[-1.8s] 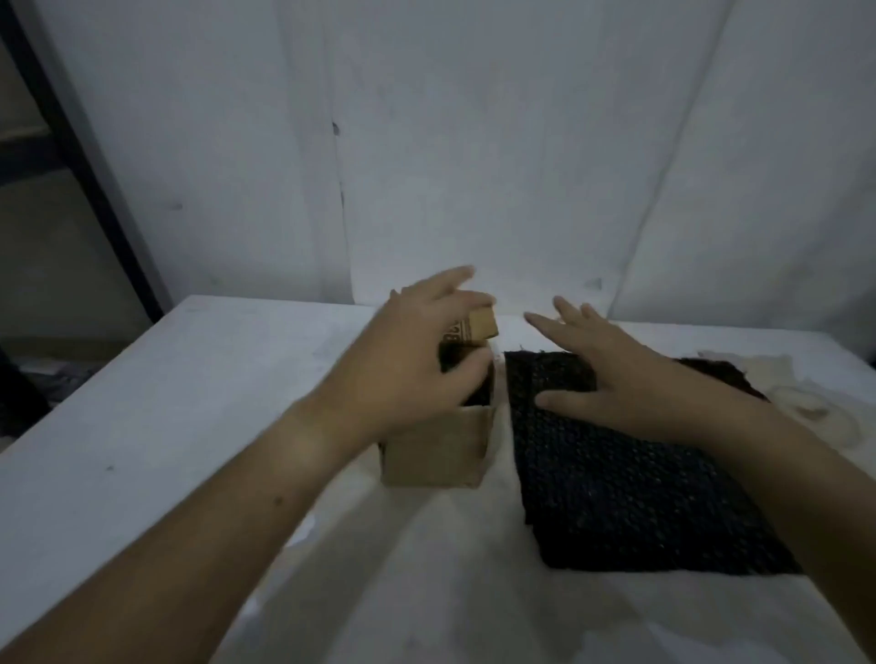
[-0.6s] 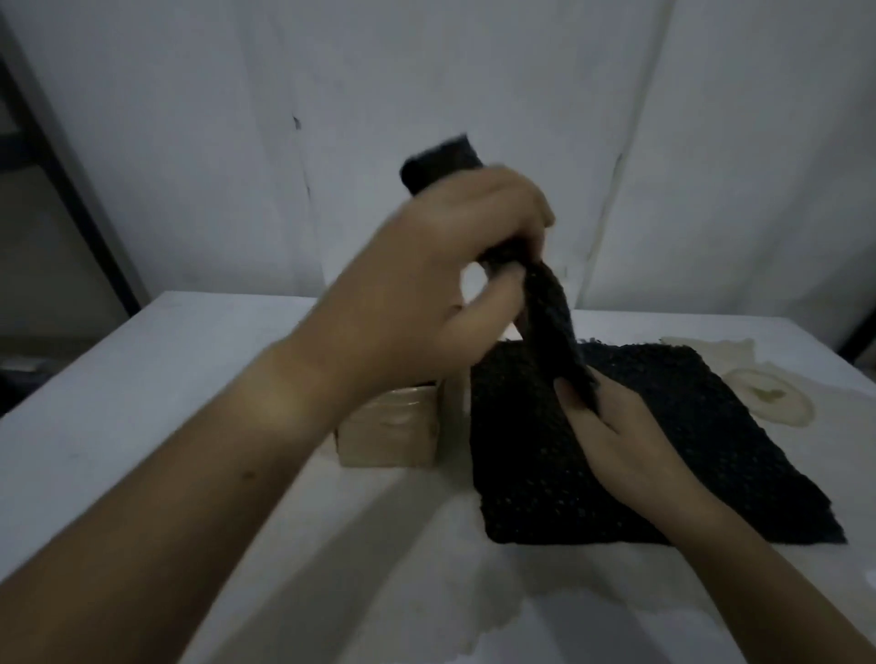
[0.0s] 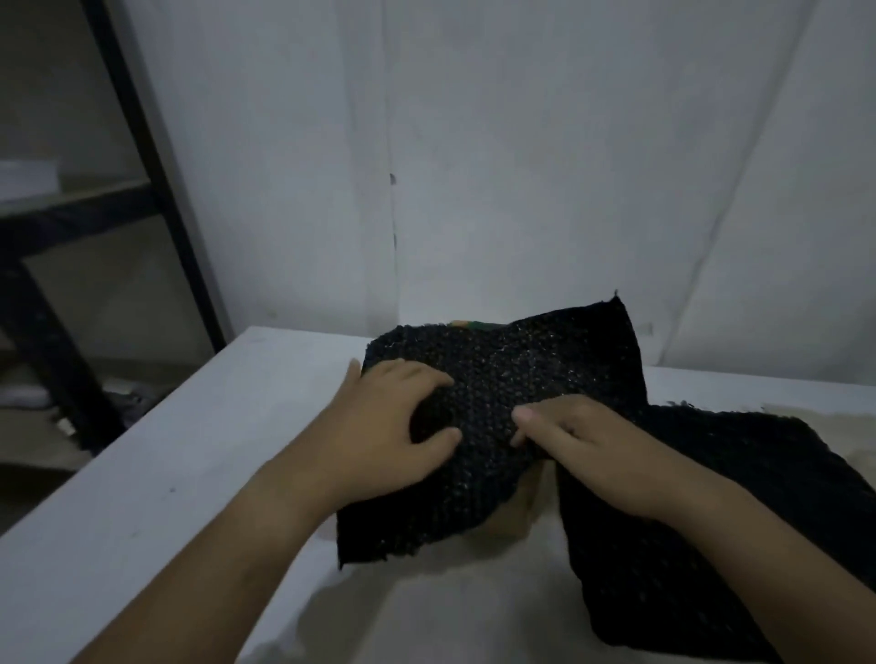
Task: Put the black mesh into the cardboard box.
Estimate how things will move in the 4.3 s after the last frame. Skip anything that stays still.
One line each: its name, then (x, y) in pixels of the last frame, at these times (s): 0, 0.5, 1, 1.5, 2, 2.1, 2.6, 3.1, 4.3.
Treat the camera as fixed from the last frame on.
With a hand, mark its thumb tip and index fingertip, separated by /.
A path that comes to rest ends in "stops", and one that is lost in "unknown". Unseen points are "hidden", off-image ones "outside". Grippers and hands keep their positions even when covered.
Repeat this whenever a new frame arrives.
black mesh sheet: (486, 404) (483, 413) (487, 424) (485, 426) (490, 427) (489, 427) (484, 426) (483, 430) (480, 433)
left hand: (461, 428)/(458, 376) (492, 433)/(459, 445) (490, 438)/(459, 440) (486, 433)/(468, 364) (500, 430)/(461, 433) (497, 430)/(461, 430) (496, 438)/(473, 378) (498, 432)/(466, 439) (496, 433)/(466, 385)
right hand: (515, 413)/(515, 446) (494, 428)/(497, 398) (514, 413)/(510, 378) (507, 422)/(491, 401) (522, 418)/(497, 388) (512, 421)/(489, 392) (509, 420)/(482, 378) (505, 428)/(464, 392) (526, 463)/(522, 438)

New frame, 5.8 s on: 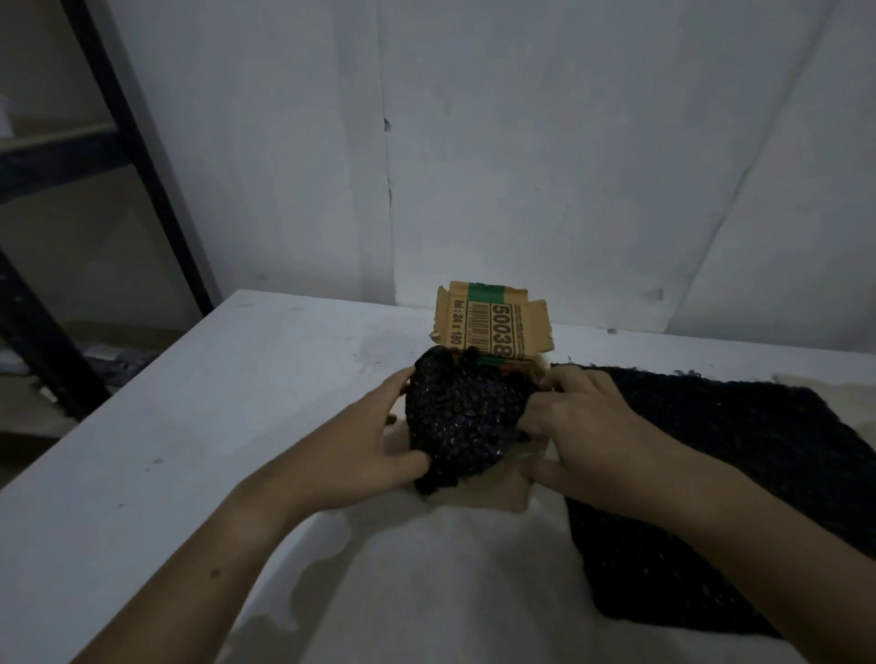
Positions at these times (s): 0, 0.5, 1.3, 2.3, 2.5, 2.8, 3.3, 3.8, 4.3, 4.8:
black mesh sheet: (465, 415) (470, 399) (472, 399) (465, 387) (472, 387) (468, 394) (469, 390) (490, 399) (483, 397) (480, 400)
left hand: (439, 451)/(438, 361) (446, 396)/(442, 355) (445, 402)/(460, 372) (445, 399)/(455, 351) (436, 401)/(441, 396) (435, 411)/(446, 393) (446, 387)/(457, 351) (452, 422)/(436, 388) (453, 415)/(457, 373) (464, 426)/(476, 373)
right hand: (512, 455)/(504, 436) (495, 457)/(475, 414) (490, 453)/(484, 435) (484, 435)/(442, 428) (477, 406)/(465, 359) (464, 434)/(448, 391) (465, 432)/(456, 389) (520, 437)/(496, 363) (525, 420)/(507, 382) (500, 440)/(477, 372)

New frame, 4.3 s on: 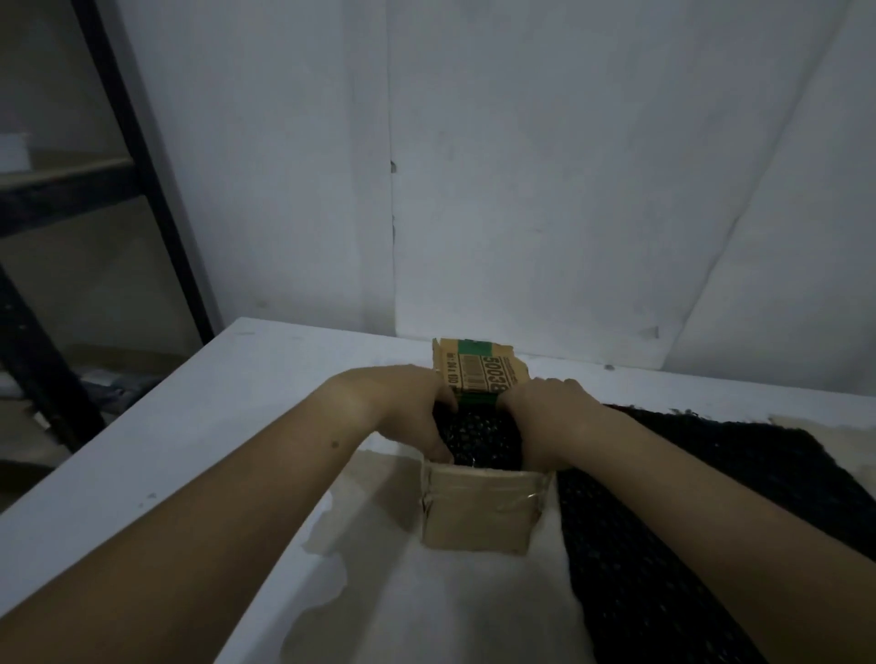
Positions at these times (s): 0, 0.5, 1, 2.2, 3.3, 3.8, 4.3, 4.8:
black mesh sheet: (725, 527) (725, 527) (725, 527) (725, 527) (725, 527) (773, 538) (684, 368) (516, 432)
left hand: (452, 455)/(457, 412) (464, 468)/(476, 411) (481, 431)/(488, 388) (459, 464)/(465, 415) (675, 610)/(670, 531) (685, 538)/(713, 537) (746, 199)/(763, 200) (438, 463)/(443, 446)
right hand: (524, 461)/(506, 421) (500, 482)/(476, 410) (508, 469)/(493, 399) (522, 464)/(495, 406) (698, 591)/(707, 499) (759, 582)/(753, 555) (733, 447)/(675, 369) (510, 462)/(515, 394)

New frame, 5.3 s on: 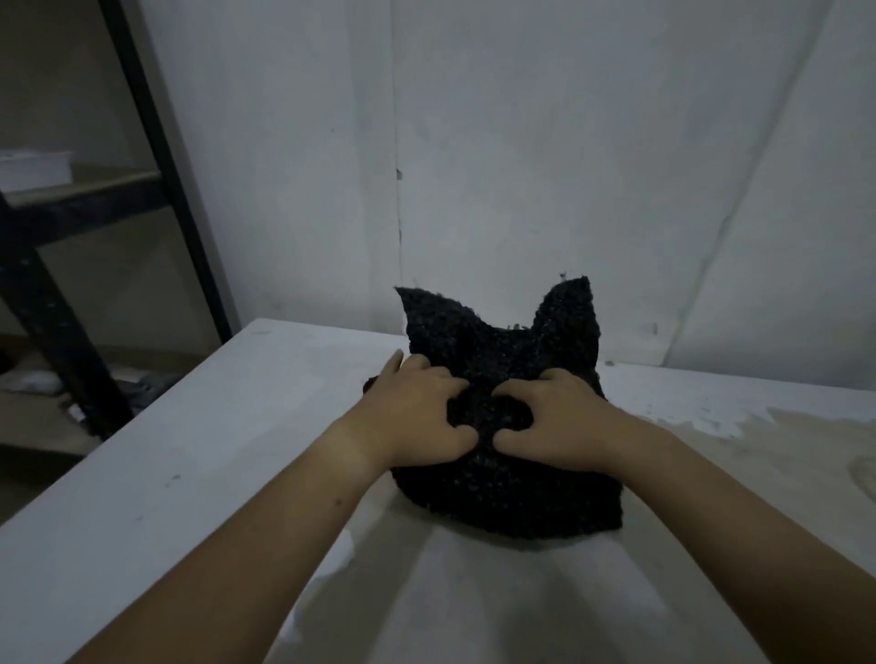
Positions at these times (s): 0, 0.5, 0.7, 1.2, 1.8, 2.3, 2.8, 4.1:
black mesh sheet: (493, 418) (491, 411) (489, 423) (501, 419) (494, 431) (493, 430) (490, 433) (496, 440)
left hand: (475, 428)/(472, 391) (477, 428)/(473, 385) (475, 427)/(463, 360) (487, 420)/(457, 433) (481, 423)/(477, 399) (496, 422)/(457, 427) (484, 420)/(482, 392) (487, 420)/(487, 387)
right hand: (486, 434)/(483, 396) (503, 422)/(495, 399) (496, 426)/(499, 422) (513, 415)/(507, 366) (505, 425)/(483, 399) (505, 417)/(494, 393) (493, 425)/(495, 419) (490, 386)/(508, 396)

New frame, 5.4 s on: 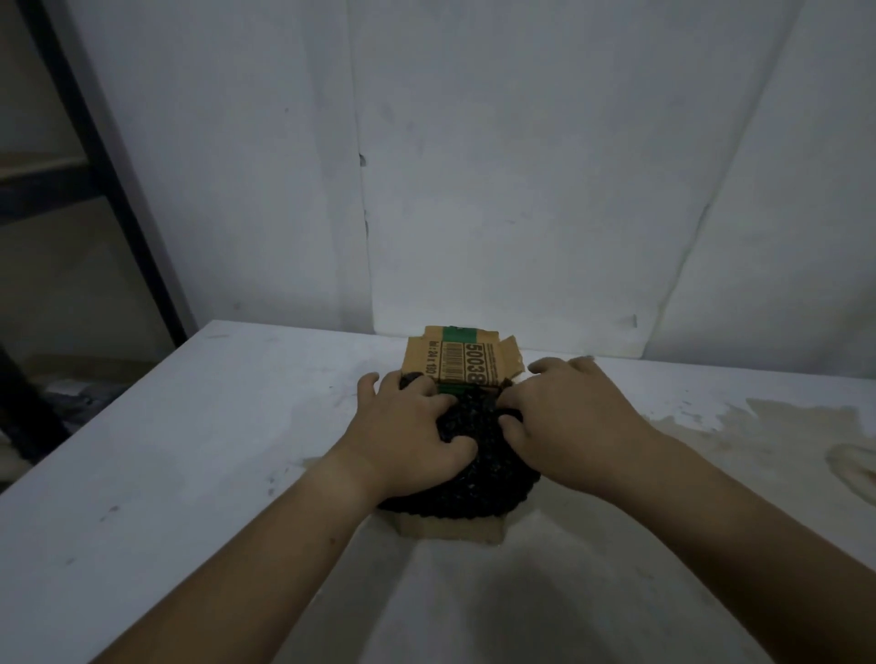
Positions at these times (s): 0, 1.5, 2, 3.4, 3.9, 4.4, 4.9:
black mesh sheet: (482, 445) (477, 447) (477, 441) (477, 443) (459, 449) (445, 436) (448, 432)
left hand: (473, 434)/(462, 400) (472, 433)/(462, 404) (475, 434)/(461, 410) (479, 435)/(473, 408) (444, 425)/(429, 385) (407, 446)/(421, 435) (425, 436)/(426, 420)
right hand: (494, 402)/(501, 409) (518, 440)/(499, 427) (515, 492)/(493, 451) (511, 496)/(470, 387) (506, 446)/(503, 449) (498, 498)/(491, 452) (485, 485)/(485, 472)

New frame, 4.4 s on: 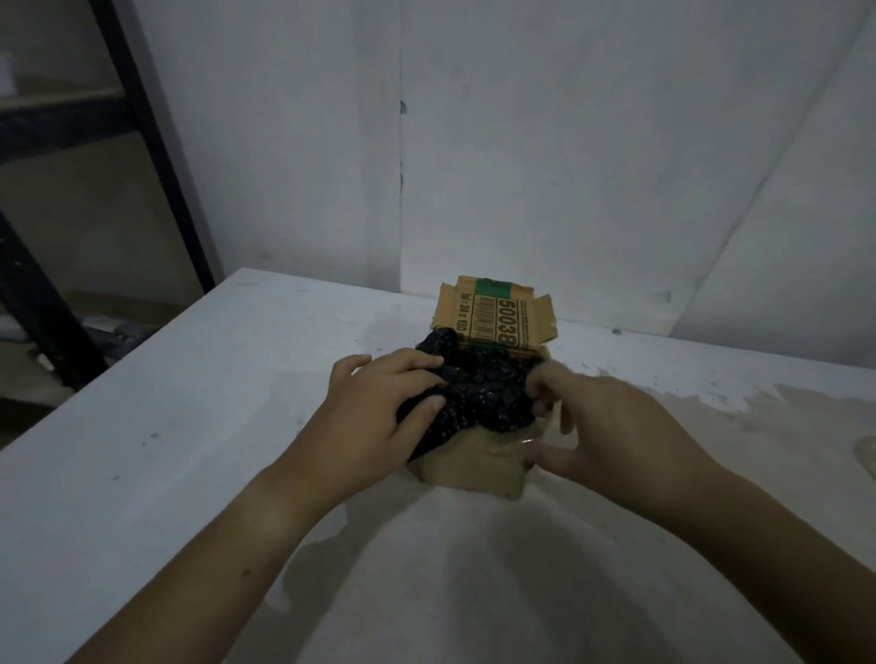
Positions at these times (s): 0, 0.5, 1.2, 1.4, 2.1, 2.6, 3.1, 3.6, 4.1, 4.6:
black mesh sheet: (476, 390) (478, 388) (470, 379) (469, 381) (473, 378) (474, 372) (482, 375) (460, 378) (453, 378) (476, 379)
left hand: (439, 397)/(451, 389) (457, 388)/(457, 374) (442, 427)/(452, 399) (434, 405)/(448, 399) (448, 409)/(442, 423) (456, 400)/(423, 367) (456, 393)/(443, 352) (433, 361)/(445, 361) (435, 374)/(422, 361) (443, 372)/(452, 354)
right hand: (524, 453)/(521, 410) (512, 440)/(511, 429) (502, 432)/(483, 413) (502, 467)/(493, 406) (496, 456)/(486, 410) (492, 437)/(465, 417) (504, 418)/(495, 418) (473, 365)/(431, 358) (457, 359)/(439, 362) (488, 369)/(466, 349)

